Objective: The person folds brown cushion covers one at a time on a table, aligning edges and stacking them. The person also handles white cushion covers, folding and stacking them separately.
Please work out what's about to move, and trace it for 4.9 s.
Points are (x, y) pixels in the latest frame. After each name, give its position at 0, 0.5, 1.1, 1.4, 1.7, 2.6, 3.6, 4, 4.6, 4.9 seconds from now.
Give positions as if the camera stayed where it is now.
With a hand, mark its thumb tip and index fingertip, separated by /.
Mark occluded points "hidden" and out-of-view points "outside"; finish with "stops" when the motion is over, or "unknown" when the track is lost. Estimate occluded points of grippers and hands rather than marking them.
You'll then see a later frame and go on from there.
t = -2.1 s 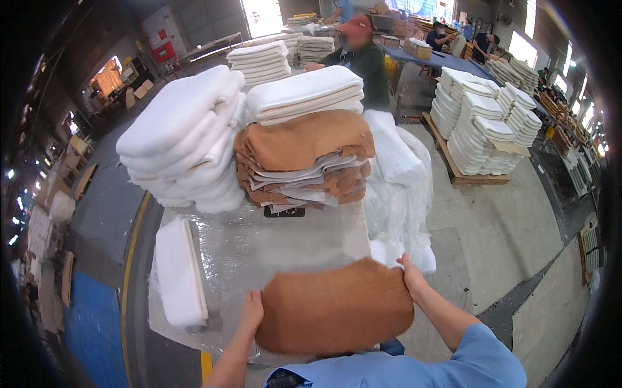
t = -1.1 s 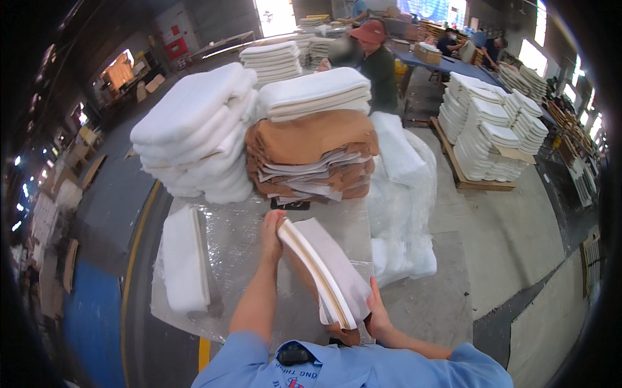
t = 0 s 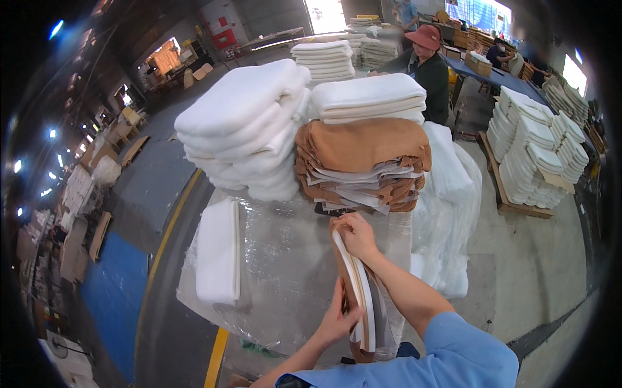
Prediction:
padded cushion in brown cover: (357, 289) (346, 296) (339, 294) (351, 306) (379, 324) (372, 323) (374, 321) (377, 322) (381, 322) (383, 324)
left hand: (357, 303)/(343, 277) (332, 354)/(348, 346) (303, 358)/(289, 352) (281, 362)/(289, 363) (312, 377)/(322, 382) (342, 321)/(333, 332) (373, 341)/(365, 328) (359, 323)/(346, 315) (332, 360)/(329, 364) (325, 358)/(326, 364)
right hand: (339, 227)/(337, 222) (332, 230)/(331, 227) (379, 200)/(355, 218) (391, 237)/(378, 250) (407, 268)/(401, 277) (368, 272)/(368, 274) (386, 327)/(373, 315) (375, 314)/(364, 307) (397, 283)/(399, 271) (398, 281)/(402, 267)

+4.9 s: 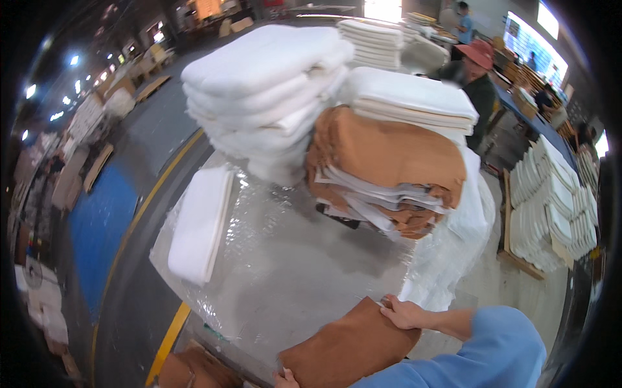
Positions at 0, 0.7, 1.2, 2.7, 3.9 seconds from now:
padded cushion in brown cover: (351, 347) (332, 322) (337, 322) (357, 311) (356, 309)
left hand: (284, 362)/(283, 365) (239, 335)/(244, 322) (256, 353)/(254, 340) (301, 374)/(293, 351) (334, 381)/(316, 354)
right hand: (381, 310)/(390, 294) (401, 252)/(381, 251) (400, 279)/(393, 274) (411, 228)/(396, 239) (414, 231)/(401, 239)

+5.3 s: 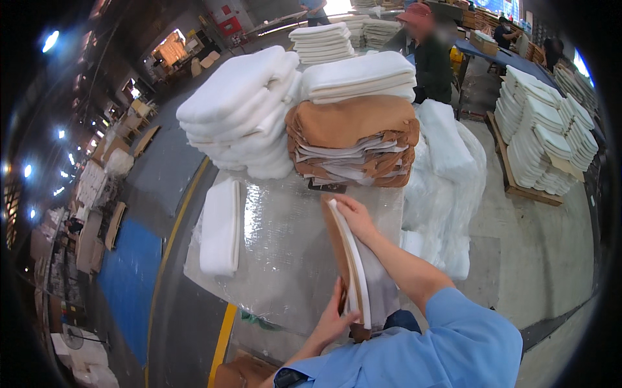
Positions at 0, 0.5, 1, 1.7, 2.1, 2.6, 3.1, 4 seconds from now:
padded cushion in brown cover: (356, 267) (355, 265) (353, 261) (354, 263) (354, 263) (356, 264) (349, 272) (343, 267)
left hand: (360, 307)/(337, 277) (320, 211)/(325, 210) (314, 205)/(322, 206) (317, 205)/(322, 206) (321, 203)/(324, 205) (321, 176)/(322, 179) (340, 179)/(348, 188) (275, 215)/(282, 216)
right hand: (337, 203)/(334, 195) (333, 201)/(324, 194) (329, 198)/(325, 194) (328, 199)/(327, 196) (327, 198)/(324, 193) (327, 206)/(325, 201) (323, 214)/(320, 209) (411, 301)/(400, 294)

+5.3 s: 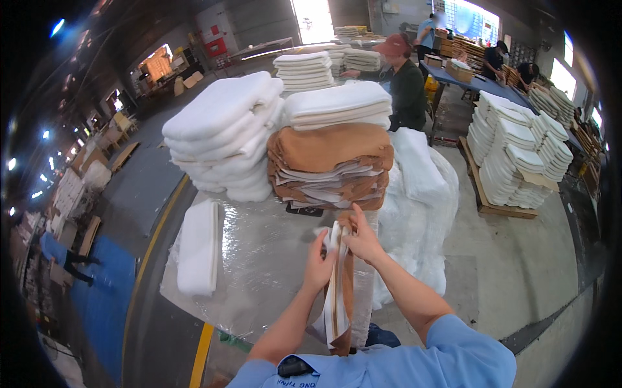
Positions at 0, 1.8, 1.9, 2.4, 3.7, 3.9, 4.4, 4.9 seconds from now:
padded cushion in brown cover: (339, 286) (308, 301) (308, 303) (303, 297) (321, 295) (319, 296) (320, 298) (323, 306)
left hand: (333, 250)/(325, 230) (270, 304)/(277, 301) (284, 306)/(276, 303) (289, 250)/(281, 237) (297, 303)/(281, 288) (307, 300)/(292, 284) (313, 307)/(299, 289) (271, 347)/(262, 340)
right hand: (344, 235)/(353, 206) (303, 253)/(304, 240) (297, 261)/(300, 243) (300, 337)/(288, 314) (333, 332)/(321, 321) (325, 281)/(321, 264) (325, 300)/(320, 276) (362, 255)/(365, 249)

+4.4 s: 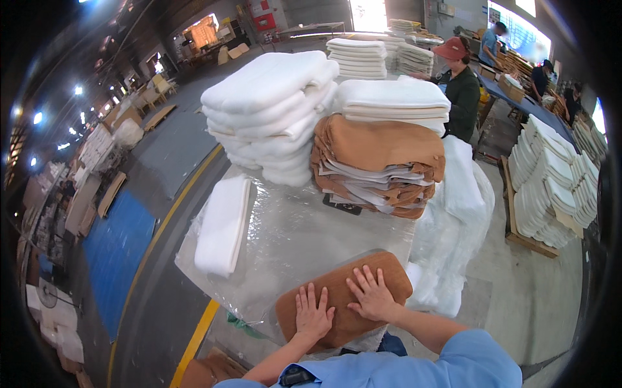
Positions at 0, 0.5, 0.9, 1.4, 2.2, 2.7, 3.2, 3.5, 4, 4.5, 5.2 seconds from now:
padded cushion in brown cover: (343, 301) (344, 310) (339, 293) (349, 311) (356, 325) (356, 324) (357, 323) (354, 322) (357, 324) (340, 286) (344, 278)
left hand: (334, 308)/(325, 287) (281, 341)/(274, 331) (257, 301)/(269, 300) (271, 327)/(282, 328) (346, 299)/(339, 292) (330, 305)/(323, 309) (321, 298)/(318, 298) (280, 339)/(272, 329) (293, 334)/(284, 330) (249, 281)/(264, 276) (278, 227)/(285, 222)
right hand: (348, 304)/(349, 278) (397, 266)/(400, 260) (407, 248)/(398, 258) (412, 281)/(406, 277) (386, 276)/(386, 280) (381, 273)/(377, 277) (377, 274)/(376, 277) (410, 287)/(411, 291) (387, 287)/(401, 292) (420, 261)/(405, 264) (413, 267)/(399, 272)

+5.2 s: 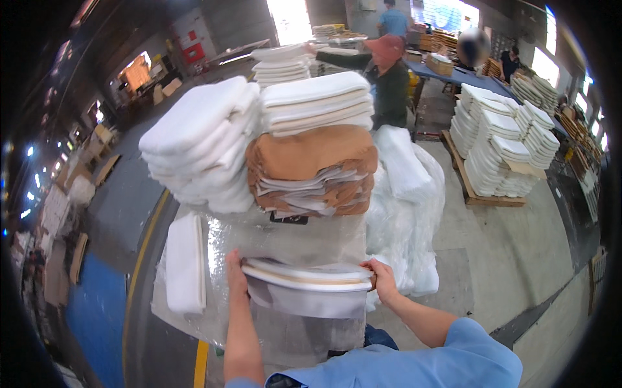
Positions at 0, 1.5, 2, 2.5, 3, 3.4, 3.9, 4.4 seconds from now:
padded cushion in brown cover: (307, 285) (296, 324) (299, 324) (304, 321) (308, 320) (307, 321) (309, 319) (314, 317)
left hand: (233, 251)/(239, 246) (295, 322)/(273, 308) (278, 315)/(263, 301) (291, 326)/(271, 313) (259, 340)/(252, 341) (262, 344)/(240, 340) (256, 342)/(241, 338) (245, 374)/(254, 363)
right hand: (372, 258)/(360, 266) (321, 322)/(317, 297) (313, 335)/(297, 320) (323, 303)/(325, 276) (288, 330)/(283, 305) (321, 305)/(316, 279) (329, 288)/(329, 267) (356, 242)/(343, 253)

